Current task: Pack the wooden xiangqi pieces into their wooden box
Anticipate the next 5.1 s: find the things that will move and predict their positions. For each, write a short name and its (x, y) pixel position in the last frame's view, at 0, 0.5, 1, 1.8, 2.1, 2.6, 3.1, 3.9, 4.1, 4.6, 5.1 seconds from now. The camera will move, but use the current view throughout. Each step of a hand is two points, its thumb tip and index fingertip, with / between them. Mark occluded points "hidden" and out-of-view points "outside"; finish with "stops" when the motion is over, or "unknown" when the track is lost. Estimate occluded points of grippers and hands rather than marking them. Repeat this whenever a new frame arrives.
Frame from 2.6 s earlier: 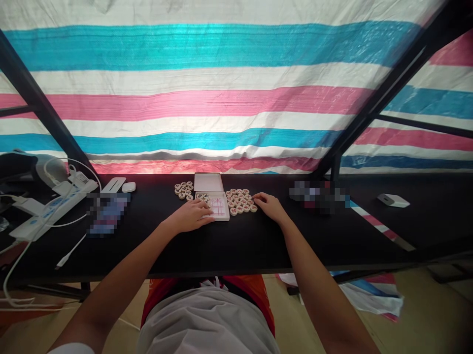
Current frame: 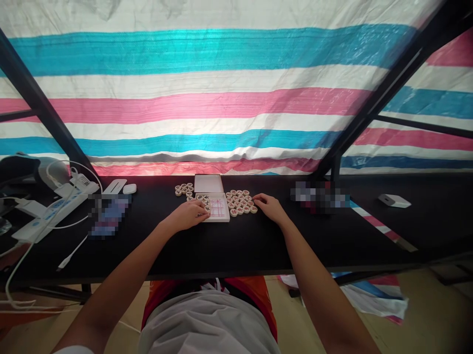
round wooden xiangqi piece: hidden hidden (177, 193) (214, 196) (211, 197) stops
round wooden xiangqi piece: hidden hidden hidden hidden hidden (189, 199) (190, 201) (211, 203) stops
left hand: (209, 216)/(209, 219) (208, 214)/(209, 217) (178, 196)/(179, 192) (216, 199)/(215, 200) (212, 197)/(210, 199) (188, 197)/(190, 197) (192, 203)/(193, 200) (214, 207)/(212, 207) (215, 208)/(213, 206) (217, 211)/(217, 207) (185, 196)/(188, 192)
right hand: (256, 201)/(252, 201) (255, 201)/(251, 201) (257, 191)/(256, 189) (256, 194)/(253, 192) stops

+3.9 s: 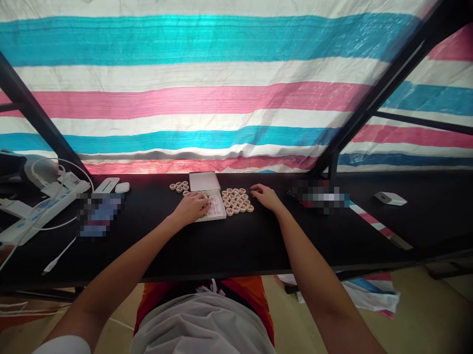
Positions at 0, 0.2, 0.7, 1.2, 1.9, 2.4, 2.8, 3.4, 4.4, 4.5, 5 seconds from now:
round wooden xiangqi piece: (179, 190) (179, 190) (179, 190) (180, 190) (200, 198) (209, 206) stops
round wooden xiangqi piece: (186, 194) (186, 194) (186, 194) (186, 194) (186, 194) (186, 194) (185, 194) (184, 192) (210, 213) stops
round wooden xiangqi piece: (173, 187) (173, 187) (173, 187) (173, 187) (173, 187) (173, 187) (173, 187) (173, 187) (173, 187) (173, 187) (188, 190)
left hand: (210, 206)/(209, 206) (211, 207)/(210, 204) (213, 210)/(213, 205) (180, 195)/(184, 191) (203, 201)/(201, 201) (208, 205)/(207, 206) (184, 197)/(186, 194) (188, 196)/(189, 190) (215, 218)/(215, 221) (214, 216)/(214, 218) (195, 192)/(195, 191)

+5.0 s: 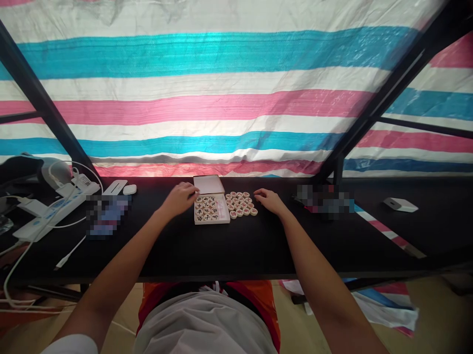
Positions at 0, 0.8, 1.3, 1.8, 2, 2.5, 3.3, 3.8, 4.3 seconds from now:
round wooden xiangqi piece: (192, 192) (218, 199) stops
round wooden xiangqi piece: (184, 187) (184, 187) (184, 187) (184, 187) (184, 187) (184, 187) (173, 193) (201, 192) (222, 201)
left hand: (198, 194)/(199, 194) (220, 202)/(218, 202) (220, 199)/(219, 198) (218, 199)/(221, 194) (220, 199)/(223, 196) (183, 193)/(187, 187) (174, 196)/(175, 197) (206, 198)/(205, 193) (222, 201)/(223, 199)
right hand: (256, 196)/(253, 195) (256, 196)/(253, 195) (255, 196)/(253, 195) (256, 196)/(253, 195) (256, 196)/(253, 195) (264, 187)/(261, 185) (258, 192)/(254, 192) stops

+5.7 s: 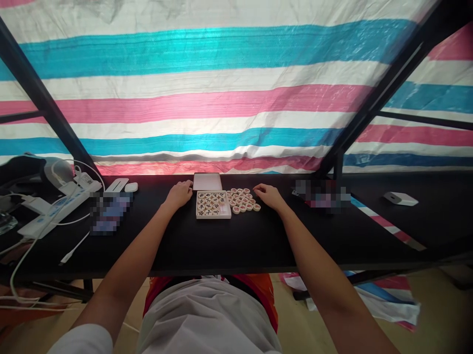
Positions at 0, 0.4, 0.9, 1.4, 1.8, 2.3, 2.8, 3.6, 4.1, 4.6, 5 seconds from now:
round wooden xiangqi piece: (189, 189) (185, 191) (222, 205) (223, 206) (222, 206) (222, 206) (222, 206) hidden hidden hidden hidden
round wooden xiangqi piece: (191, 183) (191, 183) (191, 183) (191, 183) (191, 183) (191, 183) (188, 185) (224, 210) stops
round wooden xiangqi piece: hidden hidden hidden hidden hidden (247, 191) (247, 191) (247, 191) (252, 191) (255, 190) (226, 190)
left hand: (191, 190)/(193, 186) (186, 194)/(187, 193) (224, 206)/(222, 207) (225, 208)/(227, 210) (222, 208)/(223, 209) (187, 185)/(190, 178) (188, 188)/(188, 187) (226, 214)/(225, 214) (229, 217)/(230, 217) (227, 218)/(230, 220) (216, 200)/(216, 198)
right hand: (257, 191)/(253, 191) (257, 191)/(254, 191) (256, 191)/(253, 191) (256, 192)/(253, 191) (256, 191)/(253, 192) (256, 192)/(253, 192) (256, 192)/(252, 192) (257, 189)/(247, 187) (252, 190)/(250, 191) (254, 190)/(254, 190) (227, 193)/(227, 192)

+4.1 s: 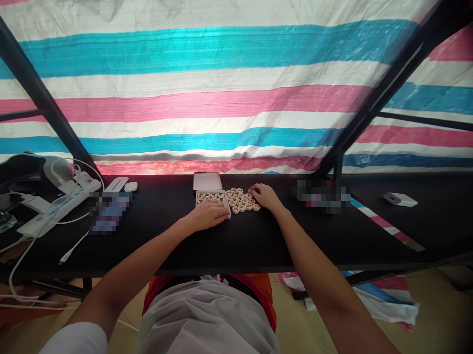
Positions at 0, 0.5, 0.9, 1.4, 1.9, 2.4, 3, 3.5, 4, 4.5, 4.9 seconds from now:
round wooden xiangqi piece: (251, 191) (254, 190) (225, 191) (221, 193) (220, 193) hidden hidden hidden hidden hidden hidden
round wooden xiangqi piece: hidden hidden hidden hidden (249, 197) (250, 196) (248, 195) (240, 189) (222, 200) stops
left hand: (228, 217)/(228, 217) (226, 218)/(228, 220) (214, 200)/(215, 198) (202, 196)/(202, 194) (208, 194)/(207, 195) (222, 204)/(223, 201) (223, 207)/(225, 202) (210, 192)/(211, 188) (201, 192)/(201, 186) (197, 193)/(201, 187) (197, 194)/(203, 187)
right hand: (251, 191)/(249, 192) (253, 190)/(253, 190) (226, 193)/(226, 193) (220, 196)/(217, 195) (254, 193)/(249, 190) (251, 193)/(248, 193) (248, 195)/(248, 194) (239, 191)/(240, 189) (223, 201)/(222, 201) (239, 193)/(237, 194) (248, 190)/(240, 188)

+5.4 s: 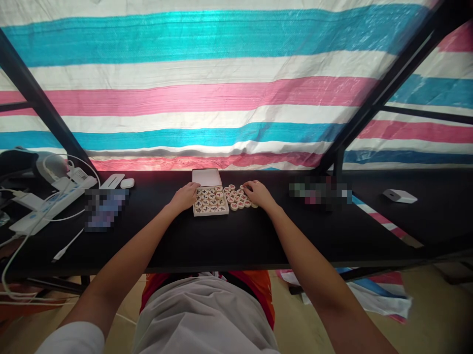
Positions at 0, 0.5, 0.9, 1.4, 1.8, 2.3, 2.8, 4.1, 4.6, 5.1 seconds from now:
round wooden xiangqi piece: (242, 188) (242, 187) (243, 188) (238, 185) (232, 187) (226, 191) (224, 198) (221, 202) stops
right hand: (244, 188)/(242, 187) (244, 189)/(244, 189) (244, 189)/(244, 189) (239, 186)/(238, 185) (234, 189)/(234, 188) (226, 200)/(226, 195) (221, 202)/(221, 202) (224, 205)/(228, 203) (219, 207)/(221, 210) (253, 193)/(245, 190)

